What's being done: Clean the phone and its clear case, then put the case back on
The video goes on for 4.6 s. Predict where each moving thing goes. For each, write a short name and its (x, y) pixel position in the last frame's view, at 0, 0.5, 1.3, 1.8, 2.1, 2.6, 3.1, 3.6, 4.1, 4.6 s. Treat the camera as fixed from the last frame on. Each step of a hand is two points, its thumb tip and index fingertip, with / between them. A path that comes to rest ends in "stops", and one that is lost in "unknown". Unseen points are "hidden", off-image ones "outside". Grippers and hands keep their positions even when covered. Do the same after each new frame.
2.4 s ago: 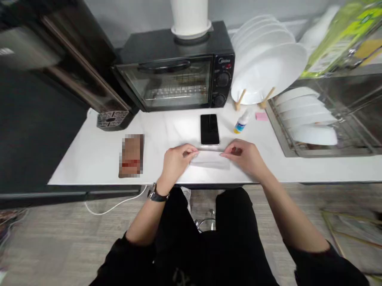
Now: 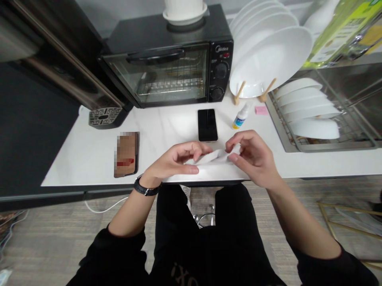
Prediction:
light grey cleaning cloth: (213, 158) (230, 185) (219, 158) (219, 158) (219, 159) (218, 159) (211, 152) stops
small clear bottle cap: (246, 108) (246, 108) (246, 108) (246, 108) (246, 108) (246, 108) (246, 108) (246, 108) (244, 102) (236, 105)
left hand: (204, 169)/(198, 162) (217, 205)/(231, 186) (217, 173)/(221, 146) (222, 179)/(227, 150) (215, 165)/(222, 156) (204, 146)/(199, 162) (203, 136)/(200, 143) (203, 129)/(204, 115) (246, 110)/(245, 109) (270, 68)/(253, 70)
right hand: (228, 155)/(229, 144) (235, 159)/(241, 151) (225, 147)/(226, 138) (222, 144)/(224, 138) (222, 143)/(224, 139) (230, 142)/(235, 132) (221, 138)/(220, 131) (244, 128)/(254, 122) (233, 116)/(234, 113) (230, 119)/(234, 116)

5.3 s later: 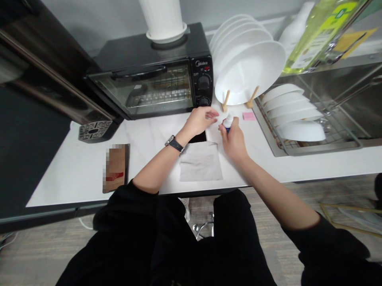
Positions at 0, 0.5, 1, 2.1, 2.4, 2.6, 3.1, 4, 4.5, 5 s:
small spray bottle: (227, 125) (228, 124) (229, 131) (217, 144) (220, 144) (223, 150) (226, 167) stops
small clear bottle cap: (216, 117) (215, 120) hidden hidden (208, 126) stops
left hand: (216, 121)/(219, 117) (216, 125)/(222, 112) (185, 147)/(178, 143) (199, 159)/(204, 147) (199, 160)/(205, 152) (197, 158)/(202, 153) (187, 160)/(203, 157) stops
right hand: (220, 126)/(224, 125) (220, 125)/(225, 125) (218, 130)/(225, 131) (200, 151)/(204, 145) (203, 151)/(211, 139) (207, 154)/(216, 145) (226, 153)/(215, 138) (214, 167)/(202, 154) (217, 164)/(206, 157) (217, 166)/(205, 158)

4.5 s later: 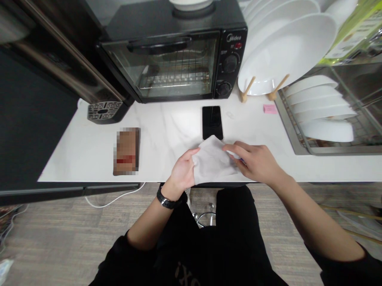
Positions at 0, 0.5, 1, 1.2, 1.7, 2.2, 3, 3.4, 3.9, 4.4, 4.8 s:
light grey cleaning cloth: (213, 159) (213, 159) (213, 159) (214, 159) (215, 160) (216, 162) (219, 167) (219, 164) stops
small spray bottle: (239, 160) (241, 160) (256, 133) (265, 108) (261, 108) stops
black smartphone: (212, 122) (212, 122) (212, 122) (212, 122) (212, 122) (212, 122) (212, 122) (212, 122) (210, 123) (203, 114) (206, 122)
clear phone case: (212, 123) (212, 123) (212, 123) (212, 123) (212, 123) (212, 123) (212, 123) (212, 123) (210, 123) (203, 115) (207, 122)
left hand: (200, 151)/(216, 146) (200, 151)/(216, 146) (200, 151)/(215, 147) (202, 152)/(216, 149) (204, 153)/(217, 148) (206, 146)/(211, 147) (202, 152)/(201, 154) (204, 141)/(201, 140) (211, 120)/(203, 113) (214, 121)/(199, 98) (211, 133)/(216, 107)
right hand: (233, 156)/(222, 148) (234, 158)/(222, 148) (246, 141)/(249, 115) (252, 114)/(277, 83) (242, 139)/(237, 129) (226, 151)/(228, 152) (230, 149)/(232, 152) (231, 142)/(227, 135) (221, 130)/(216, 125) (214, 129)/(210, 126) (221, 124)/(214, 124)

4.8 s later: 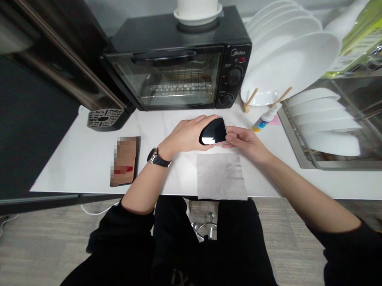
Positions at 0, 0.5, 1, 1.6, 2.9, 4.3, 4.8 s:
black smartphone: (208, 133) (210, 136) (210, 135) (214, 143) (214, 136) (187, 109) (205, 124)
clear phone case: (209, 133) (212, 137) (212, 138) (215, 142) (216, 137) (220, 134) (219, 139)
left hand: (213, 144)/(218, 118) (218, 150)/(222, 120) (216, 152)/(225, 118) (219, 157)/(227, 122) (219, 150)/(222, 121) (198, 108)/(191, 83) (213, 136)/(210, 111)
right hand: (224, 137)/(216, 135) (224, 148)/(213, 140) (229, 149)/(215, 143) (229, 131)/(220, 132) (232, 128)/(228, 140) (248, 113)/(233, 130) (242, 116)/(231, 135)

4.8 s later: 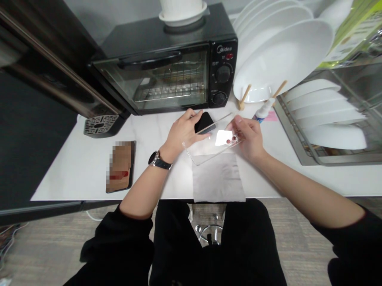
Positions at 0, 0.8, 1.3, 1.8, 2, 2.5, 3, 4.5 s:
light grey cleaning cloth: (218, 177) (218, 177) (218, 177) (218, 177) (218, 177) (240, 150) (202, 147) (208, 128)
black smartphone: (199, 125) (197, 128) (193, 131) stops
clear phone case: (213, 140) (209, 148) (211, 147) (209, 129) (211, 133) (211, 141) (207, 145) (210, 140)
left hand: (209, 136)/(205, 111) (213, 139)/(213, 120) (209, 119)/(212, 109) (199, 110)/(221, 109) (201, 111)/(213, 107) (202, 119)/(218, 114) (203, 121)/(220, 113) (203, 120)/(212, 111)
right hand: (234, 115)/(226, 134) (230, 119)/(221, 139) (229, 122)/(222, 142) (251, 125)/(243, 127) (231, 161)/(229, 151) (244, 136)/(246, 143) (206, 169)/(202, 145) (181, 160)/(205, 127)

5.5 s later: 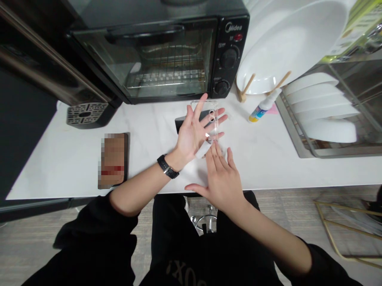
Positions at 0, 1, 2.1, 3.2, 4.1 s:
light grey cleaning cloth: (206, 149) (206, 134) (212, 118) (209, 152) (207, 118)
clear phone case: (204, 127) (207, 129) (212, 131) (204, 128) (209, 132)
left hand: (189, 103)/(205, 94) (192, 109)/(207, 100) (201, 110)/(213, 102) (186, 104)/(203, 95) (196, 112)/(205, 103)
right hand: (183, 187)/(206, 147) (177, 178)/(197, 133) (176, 146)/(206, 122) (180, 188)/(207, 152) (177, 151)/(201, 116)

